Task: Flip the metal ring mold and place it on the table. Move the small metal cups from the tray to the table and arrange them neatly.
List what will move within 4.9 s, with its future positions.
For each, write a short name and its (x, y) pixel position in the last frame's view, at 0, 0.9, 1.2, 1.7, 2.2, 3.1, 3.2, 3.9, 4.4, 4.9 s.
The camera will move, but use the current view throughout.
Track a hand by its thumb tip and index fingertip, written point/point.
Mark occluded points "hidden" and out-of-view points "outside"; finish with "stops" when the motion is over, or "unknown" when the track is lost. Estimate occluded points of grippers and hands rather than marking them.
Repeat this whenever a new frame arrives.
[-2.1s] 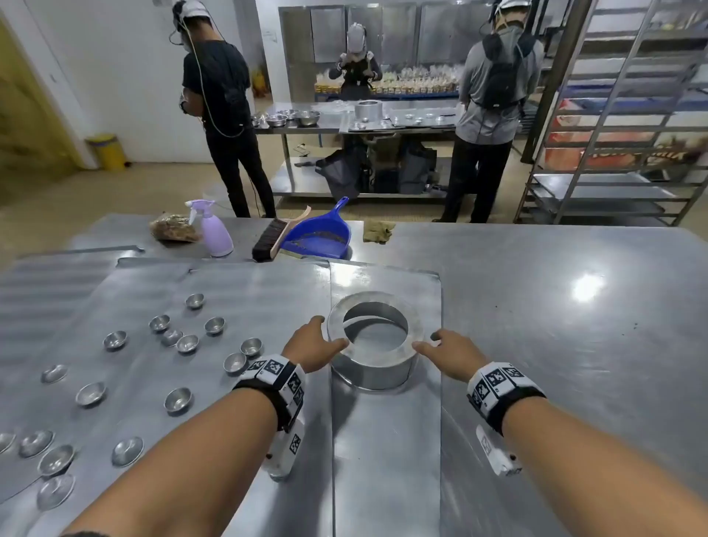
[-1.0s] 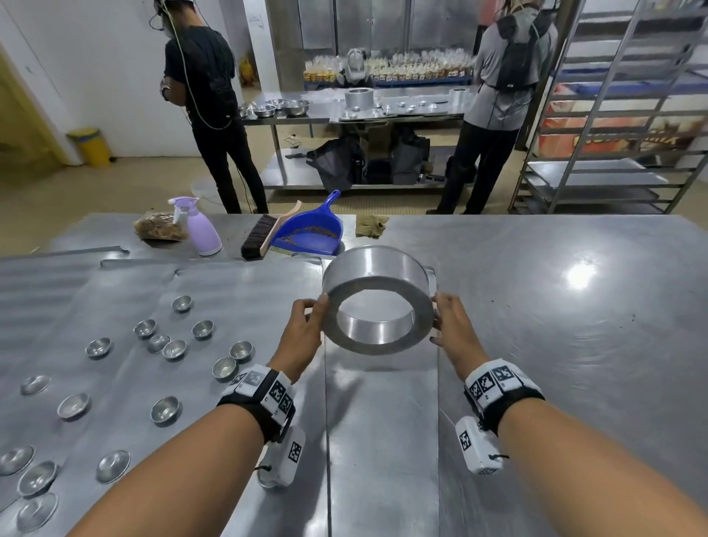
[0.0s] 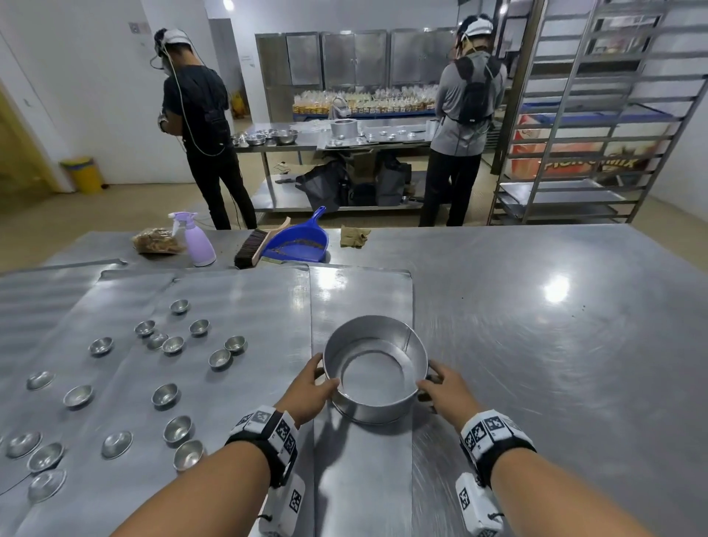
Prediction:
metal ring mold: (375, 368) (419, 365) (437, 370) (422, 371) stops
flat round metal disc: (16, 460) (16, 460) (16, 460) (16, 460) (16, 460) (16, 460) (16, 460) outside stops
small metal cup: (23, 443) (23, 443) (23, 443) (23, 443) (23, 443) (23, 443) (23, 443) outside (44, 415) (47, 411)
left hand: (339, 379)/(327, 351) (393, 379)/(374, 354) (412, 378)/(390, 354) (328, 391)/(319, 387) (13, 509)/(13, 509) outside outside outside outside outside
right hand: (420, 384)/(419, 364) (465, 385)/(465, 357) (480, 390)/(482, 363) (379, 363)/(382, 345) (94, 451)/(114, 426) (34, 432)/(53, 423) (30, 434)/(49, 424) outside (22, 421)/(45, 402) outside

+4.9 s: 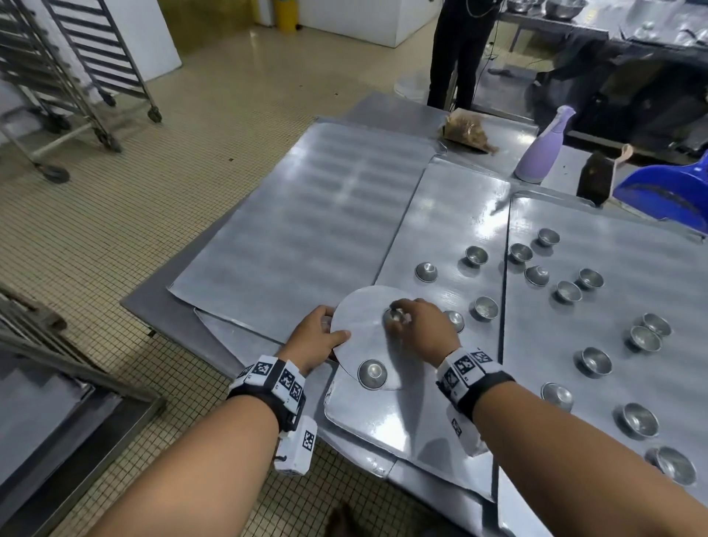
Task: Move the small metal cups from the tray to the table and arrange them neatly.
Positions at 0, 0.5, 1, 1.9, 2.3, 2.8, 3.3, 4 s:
flat round metal disc: (379, 337) (380, 333) (383, 335) (359, 296) (414, 326) (619, 409) outside outside
small metal cup: (395, 317) (491, 325) stops
small metal cup: (372, 374) (372, 374) (456, 344) hidden hidden hidden (639, 470) hidden
left hand: (348, 333)/(341, 316) (350, 330)/(343, 314) (348, 330)/(341, 315) (293, 295)/(307, 281) (371, 319)/(369, 293) (576, 385)/(574, 353) outside outside
right hand: (394, 315)/(392, 311) (381, 353)/(386, 325) (450, 351)/(449, 334) (413, 299)/(415, 282) (471, 337)/(473, 313) outside outside outside

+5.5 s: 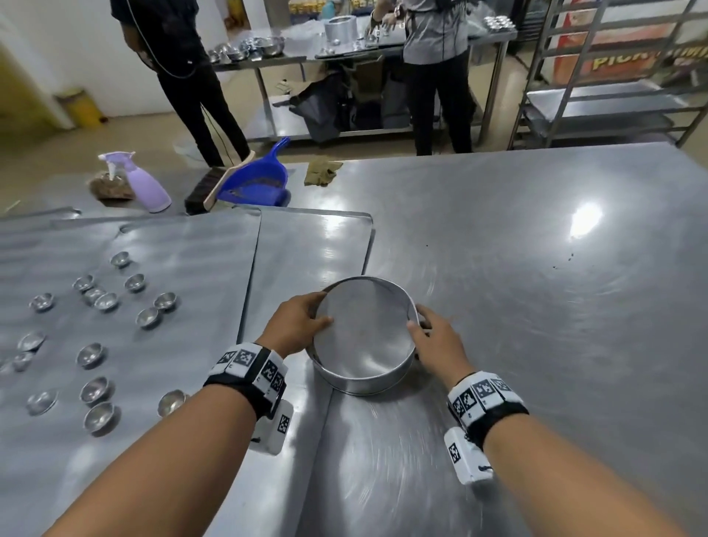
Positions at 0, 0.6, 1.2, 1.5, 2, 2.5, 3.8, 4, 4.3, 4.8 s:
metal ring mold: (364, 337) (372, 335) (427, 302) (426, 289) stops
flat round metal disc: (364, 327) (374, 340) (426, 307) (425, 292) stops
small metal cup: (100, 417) (100, 417) (100, 417) (100, 417) (100, 417) (100, 417) (220, 390) (287, 389) (379, 390) (428, 364)
small metal cup: (171, 403) (171, 403) (171, 403) (171, 403) (171, 403) (171, 403) (263, 385) (332, 386) (420, 395) (468, 372)
left hand: (330, 317)/(333, 295) (328, 338)/(323, 317) (380, 296)/(373, 284) (380, 283)/(373, 272) (356, 291)/(356, 298) (160, 394)/(158, 394) (232, 400)/(235, 375) (300, 400)/(301, 371) (386, 402)/(387, 373) (435, 380)/(428, 354)
right hand: (409, 321)/(411, 307) (421, 315)/(416, 307) (473, 309)/(478, 294) (470, 291)/(468, 281) (411, 282)/(410, 281) (212, 383)/(218, 374) (253, 396)/(268, 364) (322, 396)/(337, 367) (408, 405)/(420, 376) (457, 384)/(465, 354)

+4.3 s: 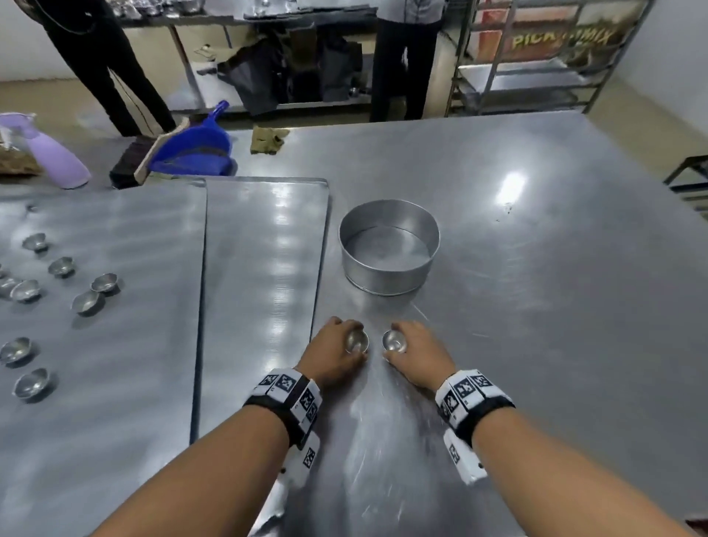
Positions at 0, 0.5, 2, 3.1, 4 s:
small metal cup: (356, 341) (393, 315) (402, 304) stops
small metal cup: (395, 340) (431, 317) (429, 302) stops
left hand: (364, 351)/(361, 326) (406, 326)/(397, 305) (414, 316)/(405, 299) (61, 399)/(51, 398) outside
right hand: (384, 352)/(391, 325) (425, 327)/(429, 301) (422, 314)/(434, 288) (128, 359)/(133, 342) (6, 395)/(23, 365)

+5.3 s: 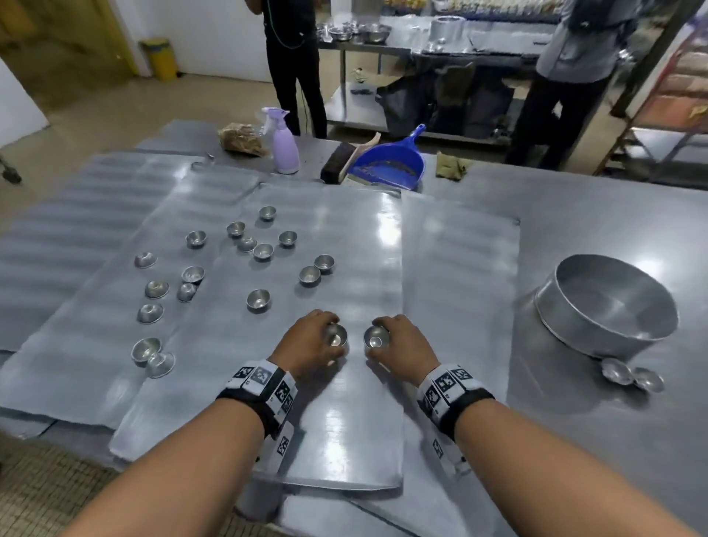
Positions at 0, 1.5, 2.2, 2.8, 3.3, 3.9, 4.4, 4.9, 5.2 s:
small metal cup: (334, 334) (556, 360) stops
small metal cup: (376, 337) (581, 367) (590, 366) stops
small metal cup: (160, 364) (160, 364) (160, 364) (160, 364) (160, 364) (160, 364) (160, 364) (171, 359) (192, 354)
left hand: (344, 346)/(339, 321) (561, 372)/(547, 359) (570, 369)/(558, 353) (574, 369)/(557, 354) (573, 371)/(557, 349) (473, 349)/(454, 328) (251, 354)/(239, 336) (172, 366)/(169, 352) (193, 354)/(190, 350)
right hand: (368, 351)/(374, 323) (583, 374)/(581, 356) (590, 373)/(592, 371) (597, 374)/(607, 374) (596, 376)/(601, 373) (491, 337)/(490, 327) (305, 326)/(308, 313) (255, 320)/(263, 290) (249, 320)/(258, 287)

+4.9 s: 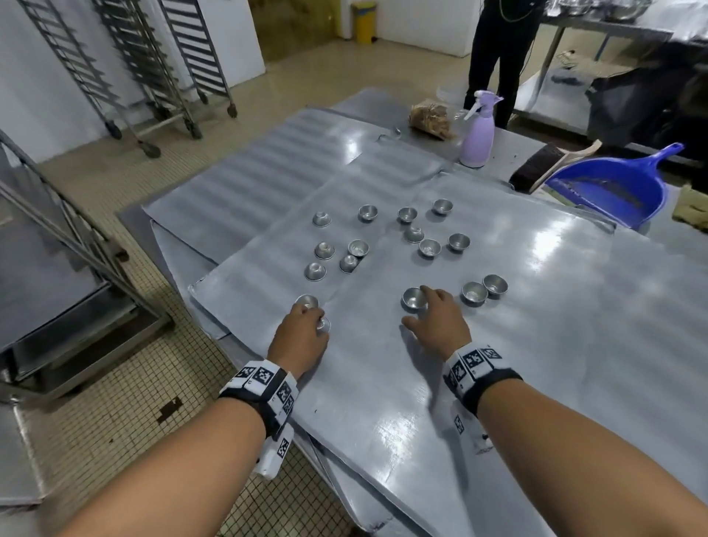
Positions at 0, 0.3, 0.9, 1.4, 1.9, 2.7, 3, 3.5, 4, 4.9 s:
small metal cup: (321, 322) (340, 326) (347, 326) (348, 336) (499, 384) outside outside outside outside outside
small metal cup: (414, 299) (407, 305) (396, 330) (401, 349) (552, 409) outside outside outside outside outside
left hand: (323, 332)/(322, 317) (344, 330)/(340, 324) (354, 336)/(357, 314) (357, 347)/(359, 316) (502, 399)/(504, 381) outside outside outside outside outside
right hand: (404, 319)/(420, 290) (398, 316)/(414, 284) (389, 341)/(397, 319) (390, 361)/(402, 333) (531, 419)/(551, 390) outside outside outside outside outside

